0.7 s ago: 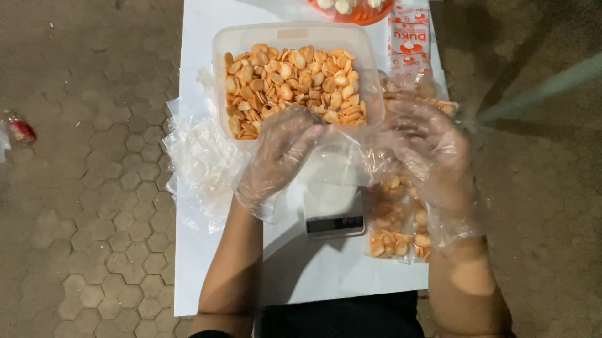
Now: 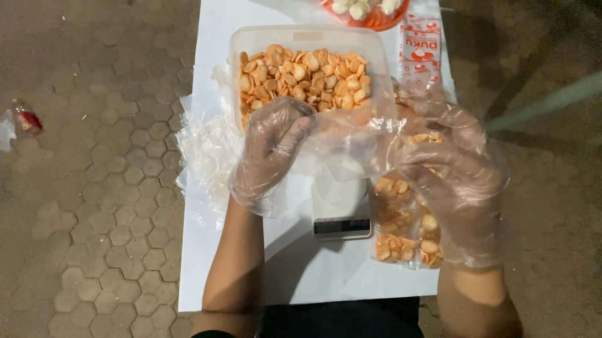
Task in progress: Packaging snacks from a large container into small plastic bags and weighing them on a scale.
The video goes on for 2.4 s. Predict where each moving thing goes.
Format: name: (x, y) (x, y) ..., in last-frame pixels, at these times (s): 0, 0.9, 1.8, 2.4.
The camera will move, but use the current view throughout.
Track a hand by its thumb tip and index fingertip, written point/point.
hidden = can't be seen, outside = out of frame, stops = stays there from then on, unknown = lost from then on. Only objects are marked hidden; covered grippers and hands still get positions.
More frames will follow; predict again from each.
small clear plastic bag: (351, 138) (332, 121) (309, 95) (320, 93)
left hand: (310, 118)/(308, 132) (319, 132)/(322, 114) (293, 107)/(282, 128) (297, 109)/(280, 132)
right hand: (401, 164)/(402, 158) (344, 110)/(341, 104) (334, 116)/(341, 99) (366, 53)/(366, 38)

